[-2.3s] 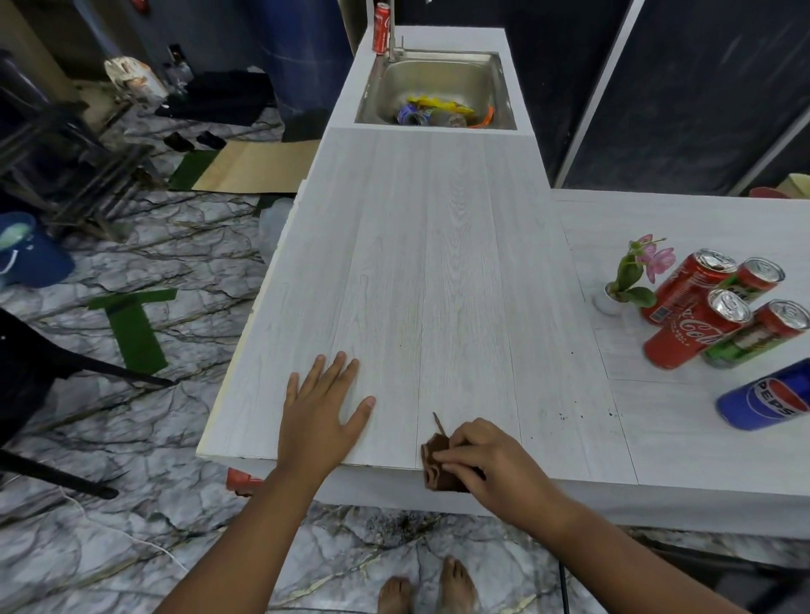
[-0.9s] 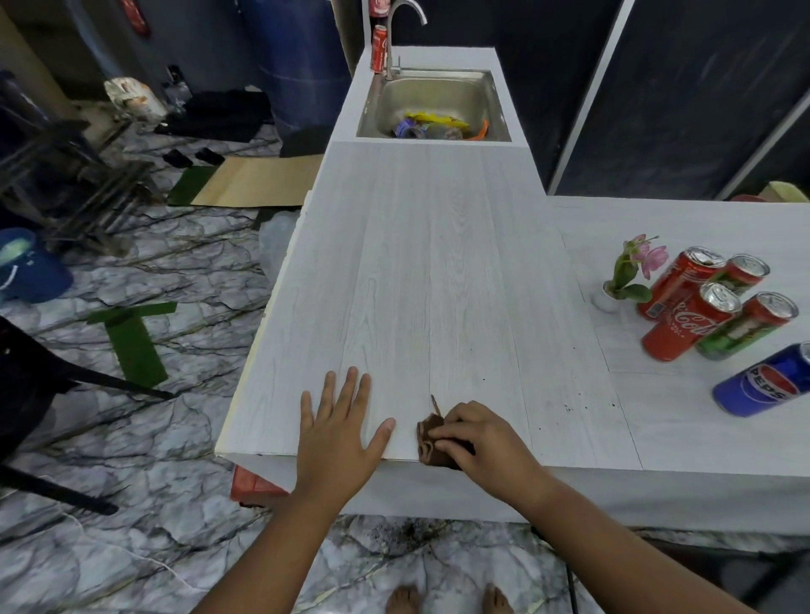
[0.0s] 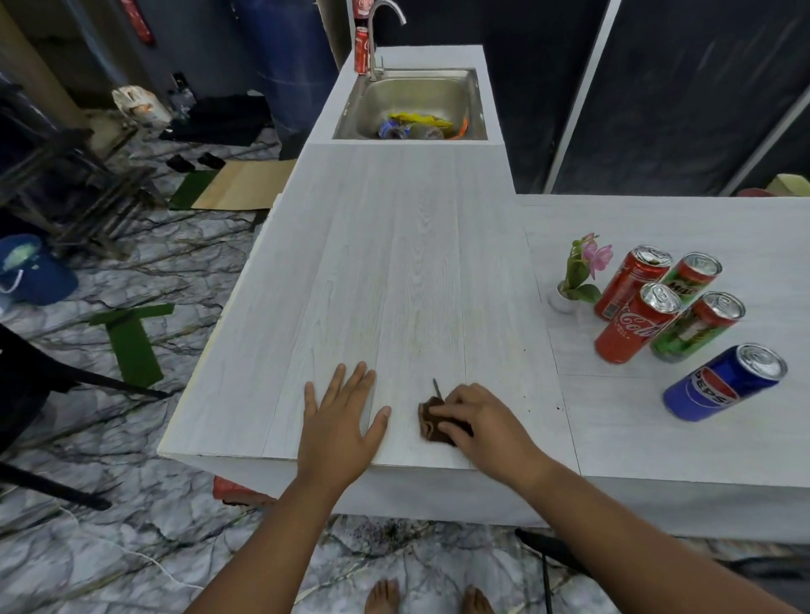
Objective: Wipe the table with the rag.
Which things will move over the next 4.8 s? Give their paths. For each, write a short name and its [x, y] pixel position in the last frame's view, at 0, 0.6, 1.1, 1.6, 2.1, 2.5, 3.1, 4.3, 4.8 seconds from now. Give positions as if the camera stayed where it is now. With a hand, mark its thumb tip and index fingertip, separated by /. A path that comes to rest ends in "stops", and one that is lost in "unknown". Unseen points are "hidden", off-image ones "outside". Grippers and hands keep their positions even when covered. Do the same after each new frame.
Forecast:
brown rag: [437, 422] [501, 357] [506, 459] [526, 336] [536, 433] [541, 438] [503, 461] [423, 349] [411, 409]
left hand: [383, 406]/[369, 372] [403, 402]/[374, 371] [402, 403]/[373, 373] [401, 403]/[373, 374] [402, 404]/[373, 374] [401, 403]/[373, 374] [400, 405]/[372, 373] [364, 385]/[344, 356] [364, 384]/[344, 357]
right hand: [446, 432]/[434, 412] [504, 355]/[494, 343] [520, 471]/[503, 454] [531, 334]/[521, 324] [551, 447]/[538, 429] [540, 425]/[529, 413] [511, 470]/[498, 454] [426, 342]/[419, 335] [421, 416]/[410, 403]

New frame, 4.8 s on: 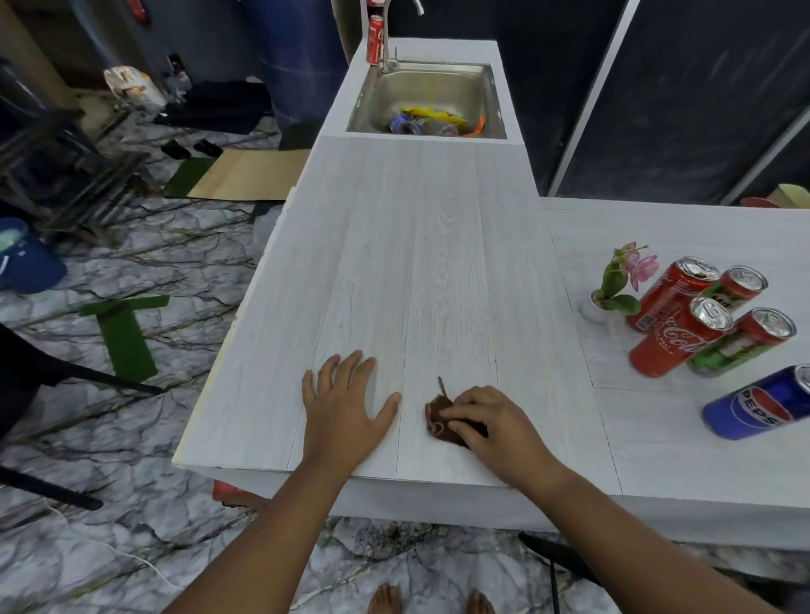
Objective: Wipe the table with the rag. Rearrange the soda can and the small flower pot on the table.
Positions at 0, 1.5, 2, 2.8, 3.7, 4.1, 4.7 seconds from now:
brown rag: [444, 422] [495, 448] [627, 533] outside outside outside outside
left hand: [394, 394]/[370, 364] [462, 444]/[462, 428] [587, 516]/[582, 493] outside outside outside [664, 499]/[666, 451]
right hand: [455, 430]/[443, 415] [518, 460]/[515, 445] [651, 554]/[650, 538] outside outside outside [739, 570]/[775, 546]

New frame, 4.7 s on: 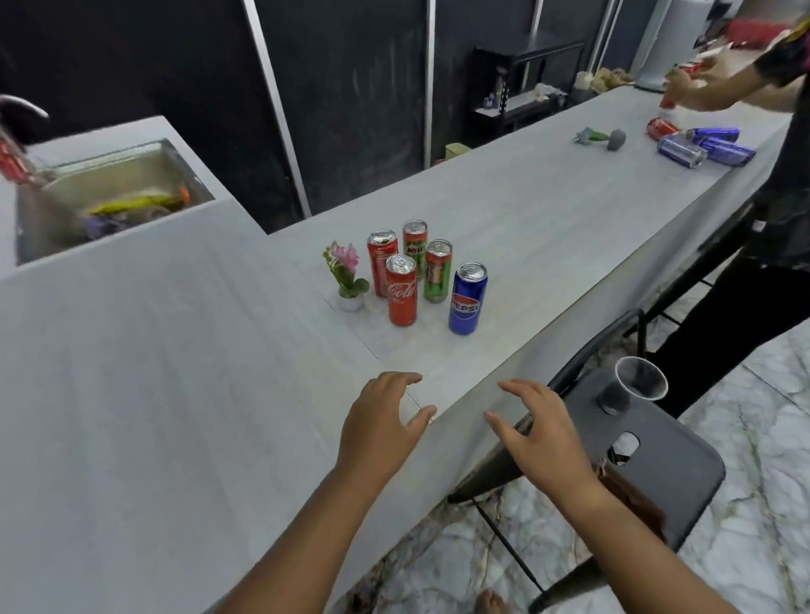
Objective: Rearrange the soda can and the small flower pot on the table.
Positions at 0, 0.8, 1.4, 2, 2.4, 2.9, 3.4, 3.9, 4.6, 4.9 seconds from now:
red Coca-Cola can: [401, 291] [399, 284] [340, 330] [132, 414] [102, 408] stops
blue Pepsi can: [467, 299] [464, 294] [401, 312] [218, 367] [176, 371] stops
left hand: [434, 405]/[419, 373] [416, 291]/[380, 262] [357, 334]/[317, 313] [153, 413]/[102, 403] [118, 407]/[66, 398] [117, 408]/[62, 399] [184, 450]/[139, 444] [339, 358]/[317, 339] [403, 262]/[360, 239] [395, 257]/[361, 242]
right hand: [488, 414]/[499, 383] [452, 303]/[473, 268] [389, 326]/[404, 287] [207, 383]/[207, 343] [158, 390]/[169, 345] [155, 393]/[168, 344] [231, 392]/[255, 345] [370, 338]/[392, 309] [426, 277]/[448, 249] [423, 270]/[436, 250]

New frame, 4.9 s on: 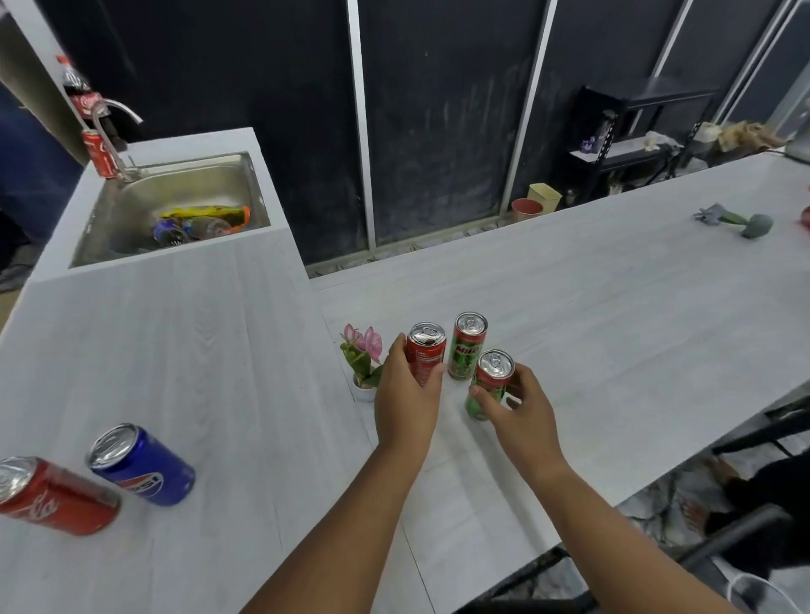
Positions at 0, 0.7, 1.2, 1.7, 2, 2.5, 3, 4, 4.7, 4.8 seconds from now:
red Coca-Cola can: [425, 353] [401, 432] [284, 494] [244, 521] [238, 520] [189, 535] [1, 589] outside outside outside
green Milo can: [489, 384] [457, 428] [356, 472] [308, 492] [311, 490] [277, 482] [232, 459] [220, 444] stops
left hand: [440, 364]/[402, 334] [414, 447]/[378, 407] [291, 515]/[242, 482] [249, 558]/[208, 504] [250, 559]/[211, 510] [205, 570]/[154, 532] outside outside outside outside
right hand: [473, 391]/[497, 365] [437, 447]/[457, 417] [325, 506]/[346, 461] [281, 538]/[293, 483] [286, 539]/[301, 475] [259, 523]/[269, 467] [217, 494]/[225, 442] [209, 478]/[219, 426] [215, 475]/[224, 424] [215, 474]/[226, 424]

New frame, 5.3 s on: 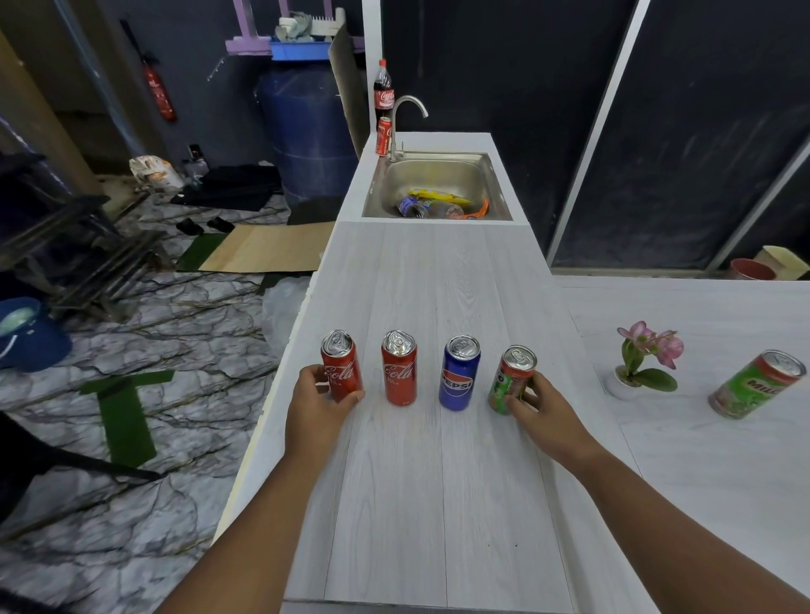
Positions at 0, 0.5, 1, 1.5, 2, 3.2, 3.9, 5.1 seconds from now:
green Milo can: [756, 385] [756, 385] [756, 385] [756, 385] [763, 400] [569, 380] stops
small pot with pink flower: [639, 363] [639, 363] [639, 363] [639, 363] [639, 363] [639, 363] [639, 363] [603, 438]
left hand: [362, 393]/[326, 369] [454, 499]/[446, 473] [622, 498]/[616, 464] [673, 482]/[659, 450] [648, 482]/[642, 450] [488, 503]/[475, 460] [487, 504]/[475, 462] [481, 504]/[469, 467]
right hand: [506, 401]/[515, 369] [563, 472]/[575, 438] [694, 455]/[716, 439] [743, 403]/[783, 397] [747, 414]/[769, 403] [556, 398]/[571, 379] [607, 428]/[639, 405] [575, 470]/[592, 466]

